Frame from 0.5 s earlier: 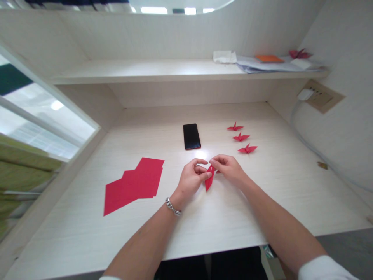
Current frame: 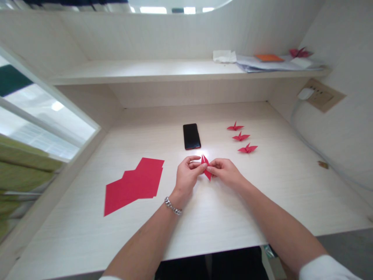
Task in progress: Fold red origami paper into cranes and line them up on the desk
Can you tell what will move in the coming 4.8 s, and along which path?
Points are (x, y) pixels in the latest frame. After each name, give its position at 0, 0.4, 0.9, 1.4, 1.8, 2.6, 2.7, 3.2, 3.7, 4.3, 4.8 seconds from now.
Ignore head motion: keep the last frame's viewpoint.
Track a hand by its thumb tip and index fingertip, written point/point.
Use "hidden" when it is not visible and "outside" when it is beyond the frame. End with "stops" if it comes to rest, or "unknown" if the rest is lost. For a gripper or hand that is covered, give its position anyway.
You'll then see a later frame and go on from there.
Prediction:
red origami paper crane: (206, 168) (209, 171) (212, 165) (208, 162) (208, 161) (208, 167) (208, 167) (209, 168) (208, 168) (203, 161) (207, 162)
left hand: (207, 165)/(200, 159) (209, 166)/(206, 164) (212, 169)/(209, 167) (210, 165)/(206, 163) (210, 166)/(203, 161) (209, 168)/(207, 165) (209, 168)/(207, 166) (209, 171)/(209, 168) (210, 168)/(203, 165) (204, 163)/(197, 161) (207, 165)/(205, 162)
right hand: (206, 169)/(208, 172) (208, 169)/(210, 173) (214, 161)/(217, 153) (212, 159)/(215, 157) (208, 165)/(210, 162) (210, 168)/(209, 165) (211, 169)/(210, 164) (210, 169)/(210, 166) (209, 169)/(214, 165) (208, 164)/(207, 163) (208, 164)/(208, 163)

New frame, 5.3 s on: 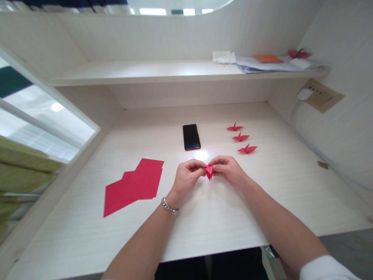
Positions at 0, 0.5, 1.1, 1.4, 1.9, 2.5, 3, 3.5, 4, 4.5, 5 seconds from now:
red origami paper crane: (209, 171) (209, 172) (209, 175) (209, 176) (210, 173) (207, 167) (208, 161) (208, 160) (206, 162) (208, 168) (209, 170)

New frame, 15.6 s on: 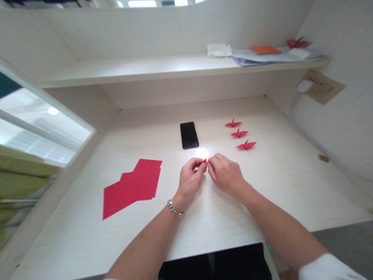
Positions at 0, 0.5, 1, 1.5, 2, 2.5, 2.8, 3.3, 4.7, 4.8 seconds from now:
left hand: (207, 164)/(206, 164) (207, 164)/(205, 161) (208, 164)/(202, 159) (207, 164)/(201, 158) (208, 165)/(203, 159) (207, 164)/(204, 164) stops
right hand: (209, 165)/(210, 168) (208, 163)/(207, 166) (208, 161)/(208, 165) (209, 162)/(209, 165) (210, 158)/(210, 159) (208, 158)/(209, 162) (207, 162)/(207, 165) (208, 160)/(208, 163) (208, 165)/(209, 171) (208, 165)/(209, 170)

